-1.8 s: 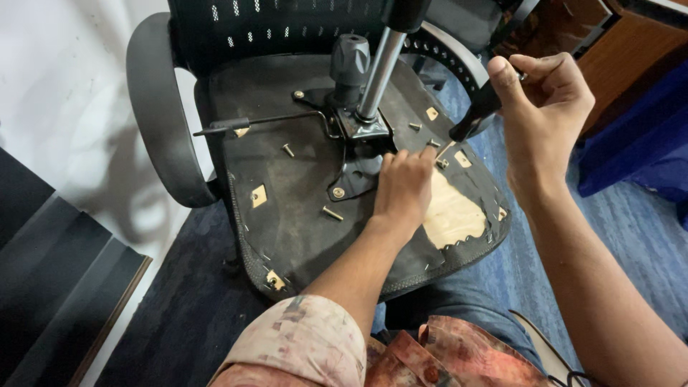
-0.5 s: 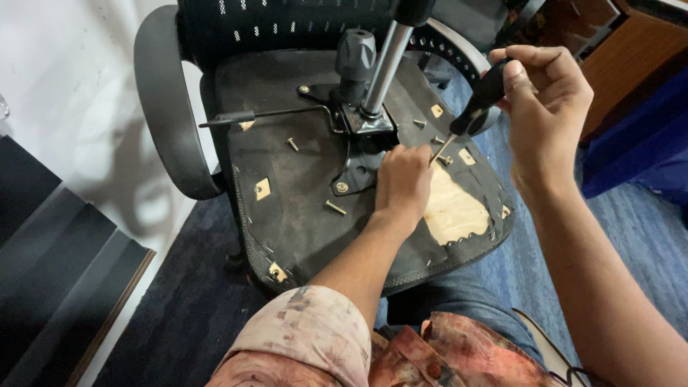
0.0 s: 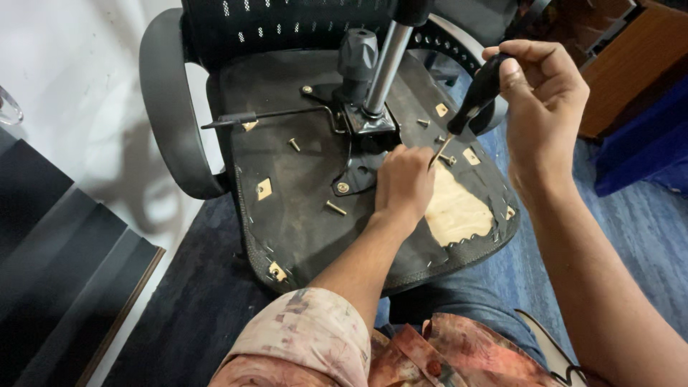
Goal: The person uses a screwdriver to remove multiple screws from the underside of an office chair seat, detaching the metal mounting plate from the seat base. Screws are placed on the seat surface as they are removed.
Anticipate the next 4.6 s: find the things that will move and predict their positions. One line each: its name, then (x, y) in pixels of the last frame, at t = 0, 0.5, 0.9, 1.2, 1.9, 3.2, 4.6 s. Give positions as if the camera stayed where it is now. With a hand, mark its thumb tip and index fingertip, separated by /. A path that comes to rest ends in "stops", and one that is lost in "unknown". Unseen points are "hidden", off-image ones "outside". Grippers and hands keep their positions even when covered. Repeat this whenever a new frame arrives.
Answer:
right hand: (506, 64)/(507, 52) (513, 64)/(512, 59) (501, 56)/(511, 48) (502, 53)/(510, 58) (520, 66)/(522, 55) (494, 59)/(518, 68) (507, 59)/(521, 67)

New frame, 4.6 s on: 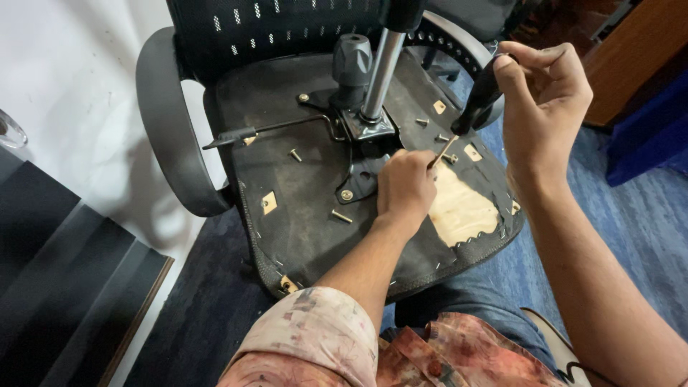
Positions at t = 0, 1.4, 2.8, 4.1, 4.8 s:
right hand: (504, 57)/(519, 64) (478, 64)/(505, 61) (489, 59)/(508, 59) (509, 54)/(510, 52) (495, 57)/(503, 61)

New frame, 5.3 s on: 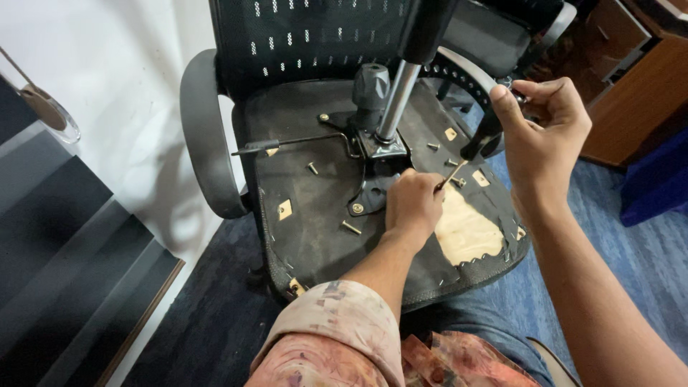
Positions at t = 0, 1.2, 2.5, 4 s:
left hand: (444, 188)/(443, 187) (444, 186)/(442, 186) (443, 185)/(441, 179) (445, 185)/(442, 173)
right hand: (499, 87)/(515, 94) (500, 90)/(509, 89) (525, 96)/(528, 93) (528, 90)/(531, 84)

